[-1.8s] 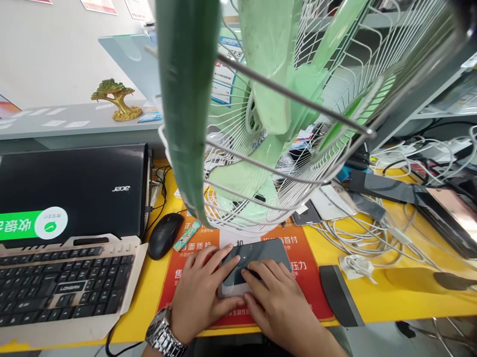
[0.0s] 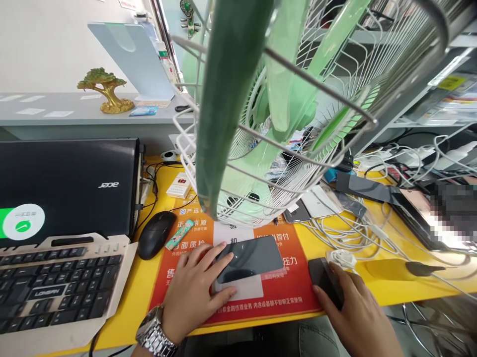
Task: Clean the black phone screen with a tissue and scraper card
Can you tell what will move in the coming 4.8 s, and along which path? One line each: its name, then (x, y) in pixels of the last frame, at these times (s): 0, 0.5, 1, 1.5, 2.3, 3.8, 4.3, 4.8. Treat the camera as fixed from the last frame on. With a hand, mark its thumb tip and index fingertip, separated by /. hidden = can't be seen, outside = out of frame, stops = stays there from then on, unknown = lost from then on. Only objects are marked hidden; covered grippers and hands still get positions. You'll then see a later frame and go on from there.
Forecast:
dark gray scraper card: (324, 279) (280, 252) (262, 248) (260, 246) (247, 246) (232, 251) (232, 252) (240, 249)
left hand: (232, 286)/(233, 256) (229, 283)/(233, 256) (226, 278)/(233, 256) (226, 278)/(233, 256) (225, 278)/(233, 255) (223, 278)/(227, 253) (223, 279)/(227, 256) (223, 278)/(226, 249)
right hand: (320, 286)/(330, 266) (286, 254)/(285, 233) (268, 252)/(268, 231) (265, 248)/(266, 229) (255, 251)/(255, 230) (244, 257)/(242, 233) (243, 260)/(242, 235) (250, 257)/(249, 233)

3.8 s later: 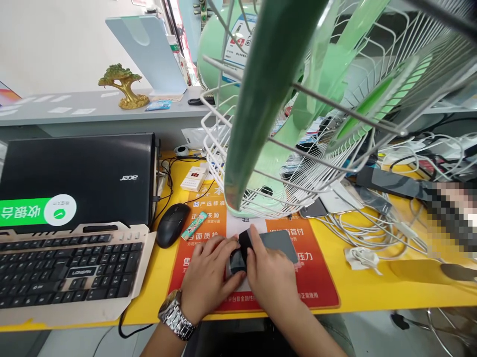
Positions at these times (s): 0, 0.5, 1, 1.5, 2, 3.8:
dark gray scraper card: (245, 244) (246, 245) (253, 242) (250, 243) (252, 243) (318, 242)
right hand: (258, 250)/(255, 226) (257, 253)/(255, 228) (264, 250)/(262, 227) (261, 247)/(260, 226) (265, 249)/(262, 226) (311, 313)/(292, 308)

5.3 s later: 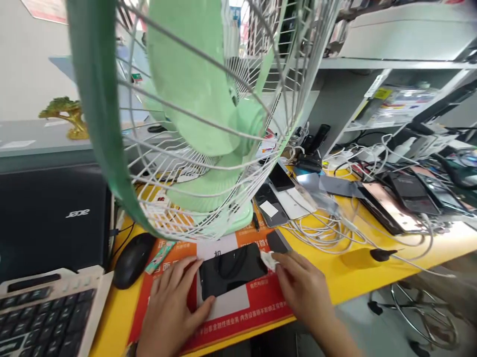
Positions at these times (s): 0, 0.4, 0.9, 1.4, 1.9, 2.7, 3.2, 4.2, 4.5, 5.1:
white tissue: (268, 261) (240, 260) (215, 267) (215, 266) (233, 252) (260, 256) (237, 246) (209, 288) (263, 261) (253, 248)
right hand: (282, 264)/(273, 259) (242, 264)/(237, 269) (230, 264)/(229, 273) (228, 263)/(226, 271) (226, 256)/(223, 264) (256, 259)/(257, 270) (239, 256)/(240, 267) (224, 286)/(225, 296) (266, 264)/(266, 275) (254, 250)/(254, 260)

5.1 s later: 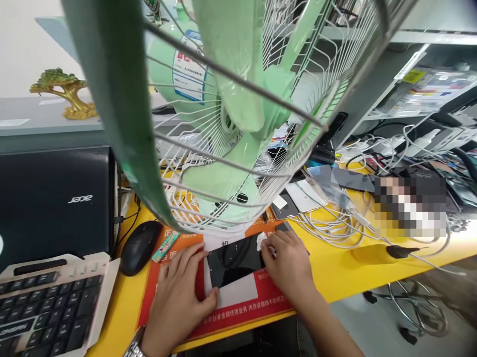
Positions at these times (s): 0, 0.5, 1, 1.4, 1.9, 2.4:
white tissue: (262, 241) (246, 244) (251, 240) (221, 268) (246, 253) (250, 262)
right hand: (262, 243)/(262, 253) (245, 244)/(245, 253) (251, 239)/(250, 248) (222, 266)/(224, 272) (244, 255)/(246, 264) (254, 263)/(256, 274)

